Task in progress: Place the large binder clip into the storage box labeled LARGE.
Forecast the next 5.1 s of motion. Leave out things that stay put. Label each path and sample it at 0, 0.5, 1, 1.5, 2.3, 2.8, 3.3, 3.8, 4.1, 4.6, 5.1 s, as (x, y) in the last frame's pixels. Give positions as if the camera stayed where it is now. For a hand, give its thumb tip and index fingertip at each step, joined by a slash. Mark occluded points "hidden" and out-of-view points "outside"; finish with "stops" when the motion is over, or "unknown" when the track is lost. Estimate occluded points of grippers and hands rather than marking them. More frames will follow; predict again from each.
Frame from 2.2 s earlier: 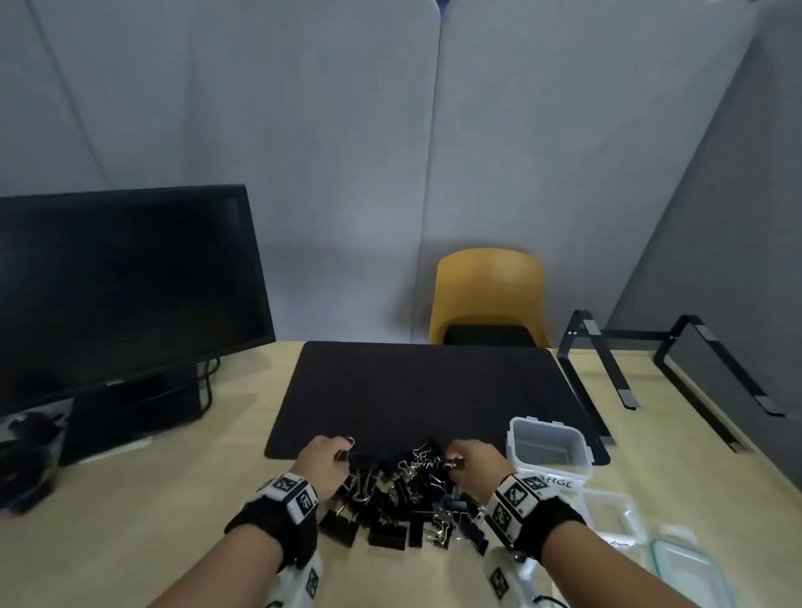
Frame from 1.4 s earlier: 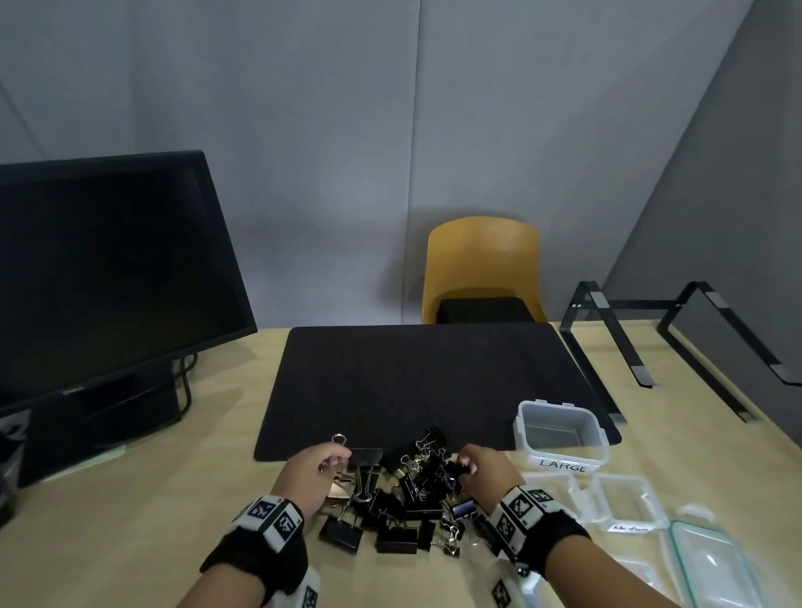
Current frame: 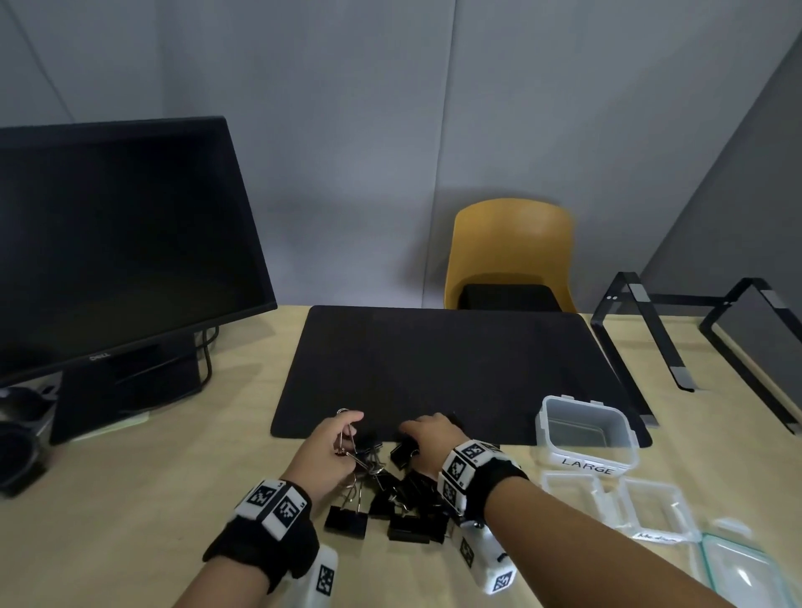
large black binder clip: (405, 451) (412, 448) (428, 429) (439, 421) (527, 399) (603, 416) (593, 436) (597, 447) stops
large black binder clip: hidden hidden hidden hidden (432, 444) (510, 408) (539, 405) (558, 406) (573, 431) (581, 440) (572, 443)
large black binder clip: hidden hidden (332, 464) (327, 477) (314, 479) (306, 481) stops
left hand: (347, 462)/(366, 417) (350, 463)/(352, 435) (341, 474)/(327, 442) (334, 455)/(327, 447) (432, 439)/(447, 420) (513, 415)/(518, 404) (541, 401)/(550, 399) (564, 402)/(559, 382) (586, 421)/(581, 403) (572, 427)/(567, 431) (570, 432)/(570, 423)
right hand: (413, 454)/(400, 427) (421, 445)/(415, 435) (440, 426)/(434, 414) (453, 419)/(445, 401) (539, 404)/(538, 392) (613, 419)/(605, 402) (607, 435)/(599, 412) (626, 425)/(609, 416) (633, 433)/(607, 419) stops

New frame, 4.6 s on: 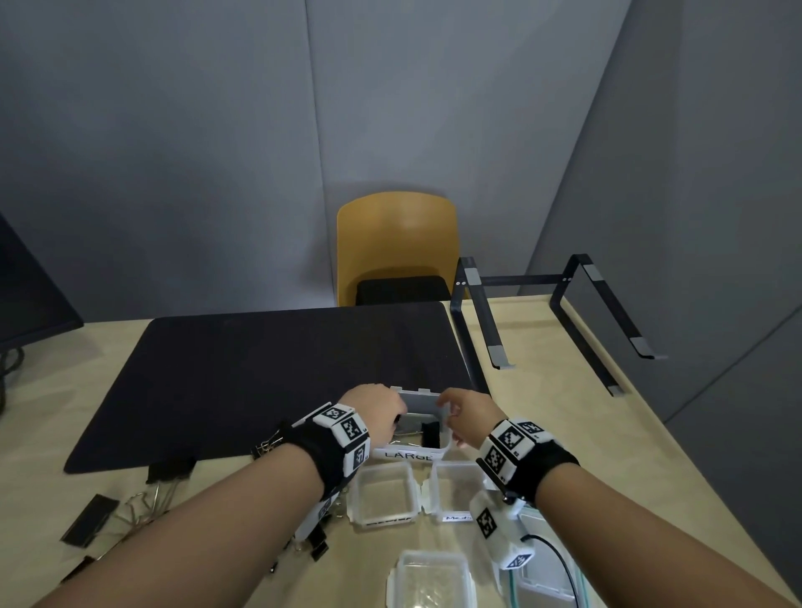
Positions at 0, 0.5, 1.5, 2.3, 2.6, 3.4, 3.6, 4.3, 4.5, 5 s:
large black binder clip: (399, 430) (394, 434) (379, 430) stops
large black binder clip: (170, 471) (170, 471) (170, 471) (170, 471) (170, 471) (176, 469) (176, 471) (168, 450) (179, 442) (226, 435)
large black binder clip: hidden hidden hidden hidden hidden (246, 503) (245, 503) (248, 496) (265, 485) (315, 449)
left hand: (391, 418)/(392, 423) (393, 423)/(399, 414) (331, 422)/(335, 406) (208, 517)/(217, 474) (182, 519)/(188, 493) (169, 481)/(175, 445) (182, 478)/(181, 459) (175, 447)/(179, 432) (177, 437)/(188, 420) (233, 428)/(241, 416)
right hand: (454, 413)/(437, 406) (452, 417)/(437, 405) (442, 414)/(434, 402) (294, 517)/(285, 513) (268, 527)/(257, 508) (249, 508)/(254, 489) (244, 509)/(265, 495) (225, 504)/(264, 480) (239, 496)/(275, 468) (307, 461)/(317, 433)

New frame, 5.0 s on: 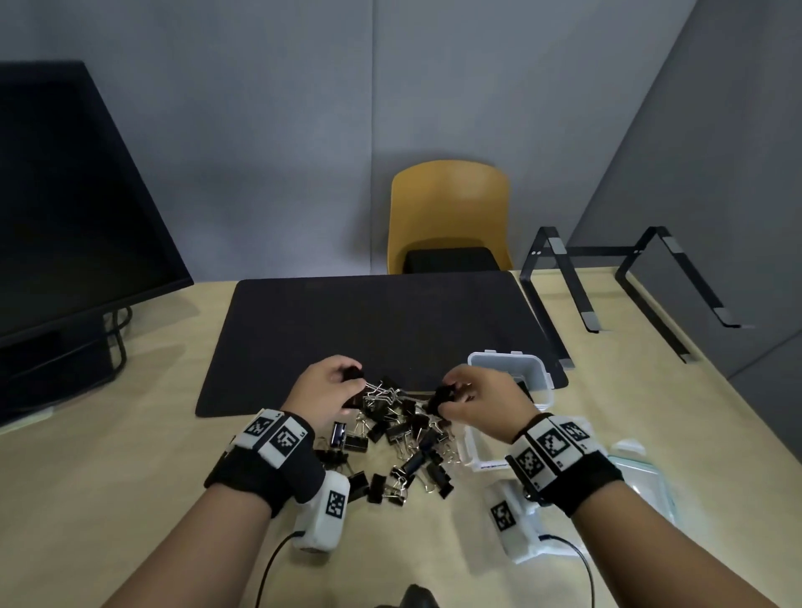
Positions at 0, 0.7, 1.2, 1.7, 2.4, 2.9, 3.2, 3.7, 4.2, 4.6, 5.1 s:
large black binder clip: (356, 385) (426, 378) (457, 370) (488, 375) (490, 384) (484, 386) stops
large black binder clip: (442, 399) (532, 379) (528, 383) stops
large black binder clip: (346, 491) (346, 491) (346, 491) (346, 491) (346, 491) (346, 491) (346, 491) (346, 491) (346, 491) (345, 488) (352, 472)
left hand: (362, 379)/(366, 369) (427, 361)/(423, 361) (456, 356)/(456, 353) (493, 363)/(485, 356) (491, 382)/(487, 367) (485, 388)/(483, 368) (483, 389)/(476, 361) (389, 418)/(389, 400) (307, 487)/(311, 462) (292, 478)/(298, 464) (230, 468)/(258, 438)
right hand: (440, 409)/(440, 386) (533, 390)/(523, 364) (536, 391)/(521, 374) (535, 388)/(526, 371) (532, 389)/(521, 361) (534, 388)/(523, 366) (531, 387)/(525, 364) (479, 401)/(476, 392) (388, 473)/(380, 463) (358, 480)/(347, 463) (339, 485)/(354, 447)

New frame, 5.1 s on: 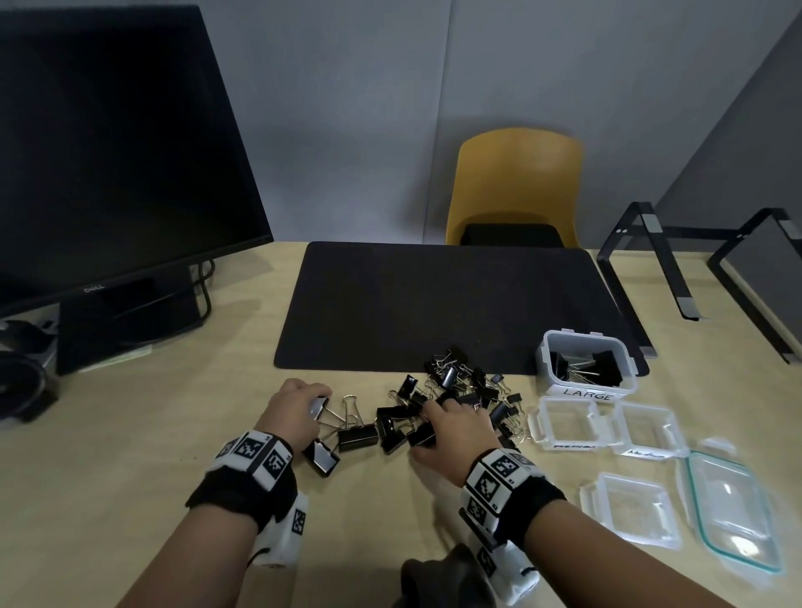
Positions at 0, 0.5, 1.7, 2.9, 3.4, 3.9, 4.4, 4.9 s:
large black binder clip: (318, 407) (318, 408) (442, 353) (518, 351) (522, 348) (515, 348) (549, 345) (561, 347)
large black binder clip: (422, 435) (443, 414) (538, 377) (592, 374) (607, 365) stops
left hand: (306, 417)/(331, 393) (317, 416)/(331, 396) (462, 364)/(442, 354) (539, 352)/(514, 350) (545, 352)/(517, 347) (536, 352)/(512, 345) (570, 366)/(551, 342) (575, 364)/(562, 336)
right hand: (411, 446)/(424, 411) (427, 424)/(441, 392) (530, 389)/(527, 359) (605, 370)/(589, 369) (584, 368)/(595, 365) (592, 369)/(597, 344) (617, 358)/(602, 343) (613, 367)/(598, 347)

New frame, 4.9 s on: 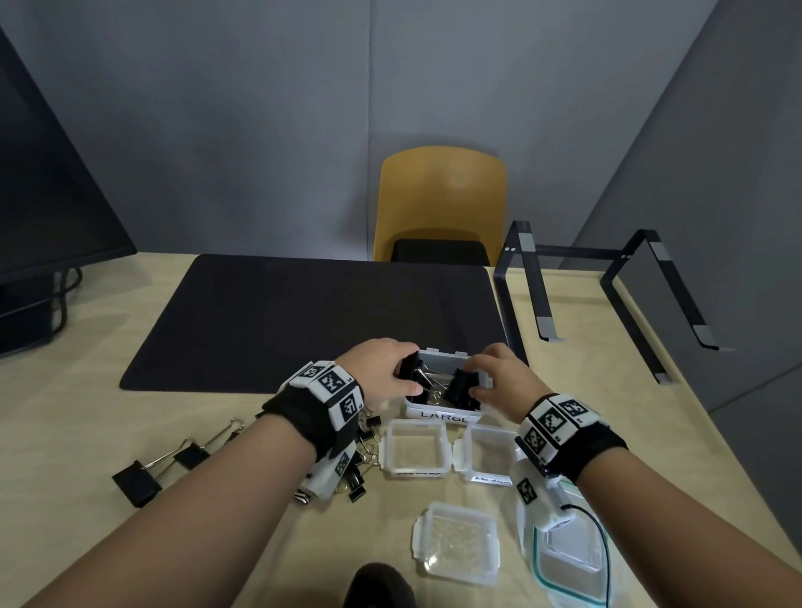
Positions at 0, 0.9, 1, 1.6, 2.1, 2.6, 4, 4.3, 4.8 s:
large black binder clip: (411, 367) (430, 376) (430, 375) (426, 378) (424, 377) stops
large black binder clip: (138, 484) (138, 484) (138, 484) (138, 484) (138, 484) (138, 484) hidden (138, 481) (136, 451)
left hand: (422, 385)/(420, 356) (424, 376)/(442, 359) (425, 375)/(443, 356) (436, 385)/(436, 355) (418, 372)/(429, 355) (417, 377)/(422, 353) (169, 492)/(181, 421) (154, 508)/(154, 447) (154, 473)/(155, 433)
right hand: (471, 388)/(462, 367) (462, 386)/(463, 358) (462, 388)/(463, 358) (461, 389)/(462, 361) (457, 399)/(464, 366) (465, 395)/(463, 359) (260, 477)/(255, 466) (210, 474)/(215, 451) (201, 462)/(212, 439)

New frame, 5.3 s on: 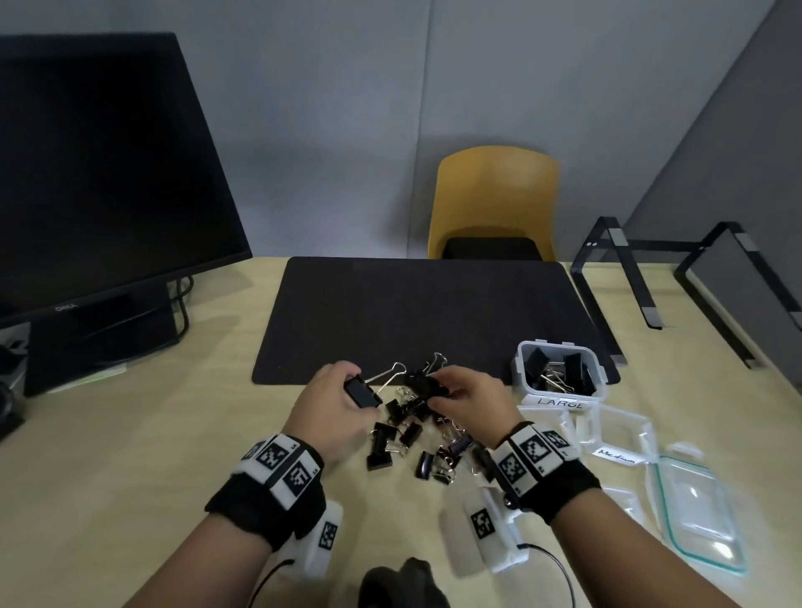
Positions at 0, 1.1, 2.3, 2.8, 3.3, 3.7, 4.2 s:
large black binder clip: (362, 391) (503, 375) (553, 364) (553, 366) hidden hidden hidden
large black binder clip: (425, 385) (568, 375) (579, 370) (558, 367) (567, 368) (571, 371) (572, 372)
left hand: (378, 407)/(364, 369) (505, 391)/(485, 351) (549, 378)/(535, 340) (548, 368)/(541, 349) (557, 371)/(560, 352) (557, 366)/(559, 358) (553, 364)/(566, 352)
right hand: (431, 402)/(425, 382) (575, 383)/(555, 368) (595, 364)/(575, 354) (586, 383)/(574, 374) (590, 385)/(585, 386) (595, 390)/(592, 382) (590, 384)/(574, 368)

